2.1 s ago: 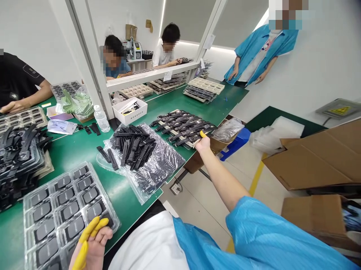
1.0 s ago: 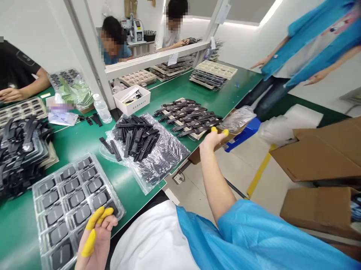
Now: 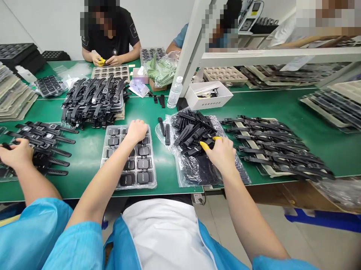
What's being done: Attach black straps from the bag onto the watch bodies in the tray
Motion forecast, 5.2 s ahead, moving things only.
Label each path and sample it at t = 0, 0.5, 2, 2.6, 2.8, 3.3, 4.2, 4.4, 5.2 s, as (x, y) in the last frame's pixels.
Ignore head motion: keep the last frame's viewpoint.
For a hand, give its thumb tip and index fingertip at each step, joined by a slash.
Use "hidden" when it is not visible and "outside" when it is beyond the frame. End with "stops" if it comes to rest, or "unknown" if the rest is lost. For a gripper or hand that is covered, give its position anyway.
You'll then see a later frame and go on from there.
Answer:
black square watch body: (142, 132) (154, 131) (152, 129) (152, 130) (149, 128) (115, 117) (152, 129) (152, 130) (140, 126)
pair of black watch straps: (208, 143) (210, 146) (162, 133) (161, 133) (161, 131) (138, 125) (156, 130) (156, 131) (147, 127)
left hand: (142, 130)/(144, 132) (152, 136)/(153, 132) (151, 132)/(155, 125) (151, 133)/(155, 128) (152, 131)/(152, 125) (123, 111)/(119, 115) (150, 132)/(157, 125) (150, 135)/(155, 128) (126, 127)/(132, 125)
right hand: (203, 142)/(211, 139) (204, 145)/(211, 141) (157, 125)/(157, 126) (156, 126)/(158, 126) (156, 125)/(156, 128) (151, 133)/(153, 136) (155, 129)/(158, 131) (154, 131)/(158, 134) (155, 132)/(152, 132)

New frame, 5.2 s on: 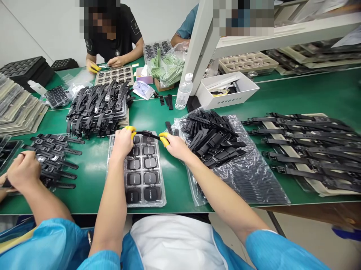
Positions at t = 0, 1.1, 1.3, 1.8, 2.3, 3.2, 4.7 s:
black square watch body: (134, 140) (133, 140) (135, 133) (155, 141) stops
pair of black watch straps: (152, 136) (134, 131) stops
pair of black watch straps: (172, 130) (175, 136) (169, 137) (162, 149) stops
left hand: (130, 136)/(136, 133) (135, 140)/(135, 138) (138, 136)/(137, 133) (151, 143)/(161, 136) (151, 142)/(159, 134) (154, 142)/(159, 136) (151, 142)/(161, 135)
right hand: (162, 140)/(159, 139) (171, 127)/(175, 122) (168, 131)/(171, 128) (157, 144)/(159, 146) (158, 140)/(161, 144) (158, 140)/(161, 144) (157, 143)/(160, 146)

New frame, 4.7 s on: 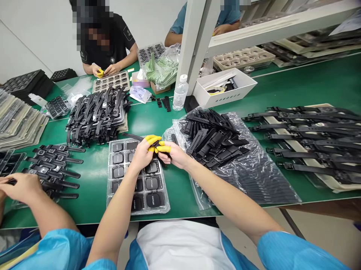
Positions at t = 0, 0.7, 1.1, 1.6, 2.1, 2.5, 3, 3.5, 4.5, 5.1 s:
black square watch body: (155, 144) (156, 143) (157, 143) (156, 145) (154, 140) (137, 143) (132, 144) stops
black square watch body: (118, 147) (118, 147) (118, 147) (118, 147) (118, 147) (117, 145) (117, 143) (115, 149) (154, 150) (154, 149)
pair of black watch straps: (161, 151) (162, 148) (162, 148) (162, 149) (160, 142) (150, 144) (118, 142) stops
pair of black watch straps: hidden hidden hidden hidden hidden hidden (172, 141) (167, 132) (166, 163) (164, 159)
left hand: (151, 147)/(160, 138) (151, 147)/(159, 138) (154, 147)/(161, 138) (155, 149)/(160, 141) (148, 143)/(151, 133) (125, 142)/(128, 143) (124, 140)/(125, 140) (118, 150)/(119, 149) (151, 153)/(161, 143) (153, 151)/(161, 142)
right hand: (156, 148)/(160, 150) (157, 146)/(162, 148) (158, 146)/(163, 148) (158, 146)/(163, 149) (156, 146)/(159, 146) (168, 143)/(172, 142) (177, 148)/(174, 144) (170, 135)/(172, 125) (156, 153)/(162, 161) (155, 150)/(162, 154)

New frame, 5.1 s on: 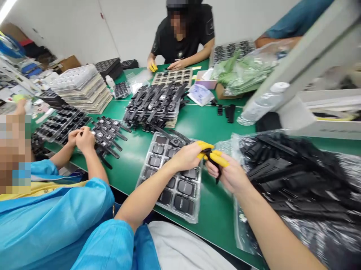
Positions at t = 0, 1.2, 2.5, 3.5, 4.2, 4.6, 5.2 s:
black square watch body: (205, 152) (207, 150) (206, 148) (203, 151) (194, 139) (171, 137) (172, 138)
pair of black watch straps: (215, 167) (223, 164) (211, 163) (212, 157) (188, 136) (164, 134) (167, 136)
left hand: (200, 154)/(214, 148) (207, 153)/(211, 144) (204, 150)/(216, 145) (204, 154)/(213, 148) (169, 134)/(171, 133) (158, 133)/(155, 133) (161, 132)/(163, 128)
right hand: (211, 153)/(214, 161) (218, 148)/(216, 156) (214, 152)/(215, 155) (211, 154)/(213, 156) (215, 147)/(211, 148) (262, 143)/(269, 137) (259, 142)/(262, 139)

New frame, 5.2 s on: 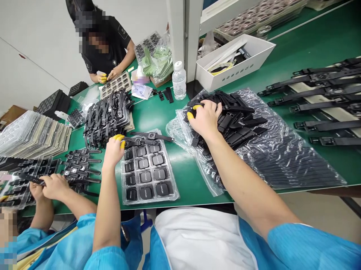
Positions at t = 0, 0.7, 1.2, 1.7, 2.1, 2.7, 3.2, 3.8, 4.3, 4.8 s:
black square watch body: (155, 148) (155, 148) (155, 148) (155, 148) (155, 148) (155, 148) (154, 148) (156, 138) (158, 141) (159, 140)
pair of black watch straps: hidden hidden hidden hidden (194, 113) (197, 107) (174, 128) (166, 149) stops
left hand: (123, 144)/(125, 139) (126, 144)/(124, 138) (126, 144)/(121, 141) (124, 146)/(123, 139) (122, 143)/(127, 136) (137, 145)/(138, 141) (156, 150)/(154, 151) (155, 142)/(158, 132) (155, 145)/(162, 135) (157, 144)/(162, 133)
right hand: (190, 115)/(192, 111) (190, 116)/(191, 115) (191, 117)/(194, 114) (192, 113)/(193, 112) (191, 114)/(193, 112) (193, 106)/(193, 102) (170, 123)/(172, 125) (157, 142)/(162, 146) (157, 144)/(162, 147) (159, 140)/(164, 144)

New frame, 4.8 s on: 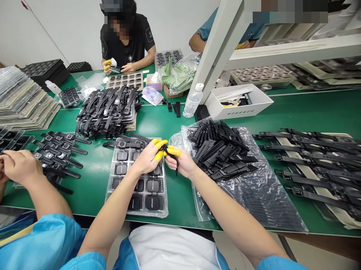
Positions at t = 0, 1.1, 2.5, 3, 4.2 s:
black square watch body: (163, 148) (162, 149) (139, 138) (161, 149) (162, 148)
pair of black watch straps: (174, 160) (173, 159) (156, 150) (167, 161) (164, 164)
left hand: (160, 151)/(168, 142) (159, 152)/(167, 147) (146, 136)/(144, 133) (157, 153)/(167, 145) (161, 151)/(166, 139)

